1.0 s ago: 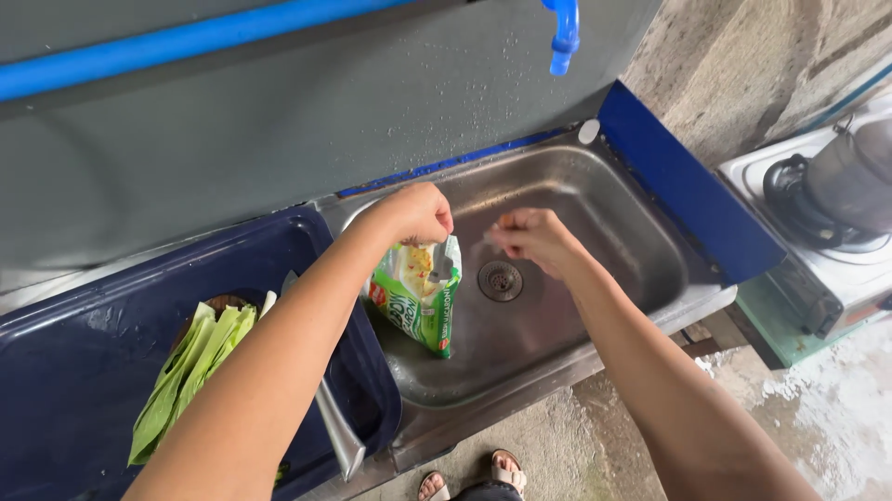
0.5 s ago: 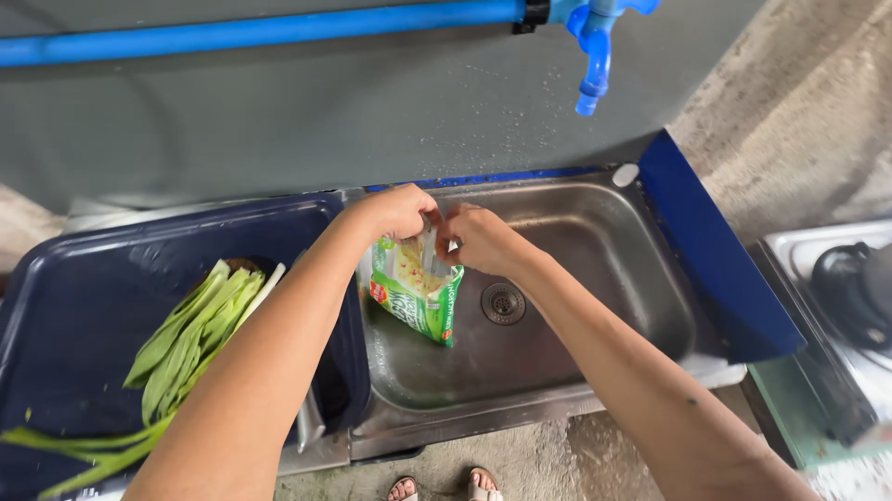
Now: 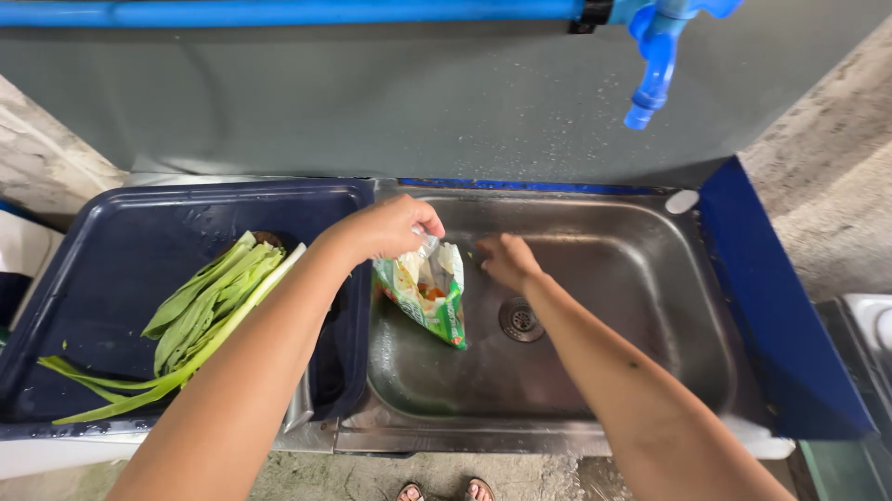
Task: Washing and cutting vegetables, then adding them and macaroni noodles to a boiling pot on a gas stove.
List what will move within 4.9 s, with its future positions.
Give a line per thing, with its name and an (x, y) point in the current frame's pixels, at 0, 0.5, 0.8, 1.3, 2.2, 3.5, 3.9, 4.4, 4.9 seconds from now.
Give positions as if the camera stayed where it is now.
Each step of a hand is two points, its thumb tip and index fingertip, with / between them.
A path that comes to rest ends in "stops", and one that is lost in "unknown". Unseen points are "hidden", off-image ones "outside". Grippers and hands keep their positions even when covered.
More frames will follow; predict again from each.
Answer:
green macaroni bag: (425, 289) (432, 283) (426, 285) (430, 286) (428, 277) (467, 227) (466, 220) (476, 206) (476, 206)
left hand: (420, 240)/(437, 235) (422, 237)/(443, 231) (425, 230)/(444, 226) (419, 234)/(444, 227) (426, 220)/(441, 214) (441, 196)/(437, 162) (434, 177)/(446, 128) (321, 203)/(299, 220) (250, 328)/(204, 253)
right hand: (485, 263)/(479, 245) (503, 267)/(495, 264) (503, 281)/(494, 277) (458, 243)/(454, 237) (521, 281)/(522, 273) (492, 202)/(493, 195) (500, 204)/(507, 193) (378, 269)/(388, 269) (310, 338)/(328, 317)

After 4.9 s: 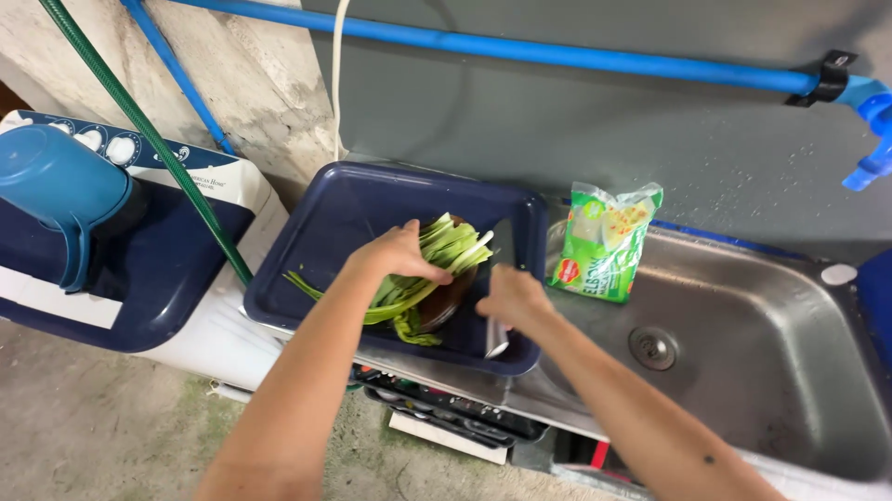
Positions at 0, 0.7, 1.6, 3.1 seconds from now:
bunch of leafy greens and green onion: (425, 269) (438, 267) (464, 219) (412, 240)
round wooden chopping board: (438, 292) (449, 294) (472, 254) (431, 275)
left hand: (447, 284)/(410, 224) (447, 272)/(402, 234) (482, 235)/(442, 195) (407, 246)/(393, 223)
right hand: (483, 306)/(498, 293) (454, 277)/(457, 284) (485, 237)/(479, 230) (448, 255)/(445, 256)

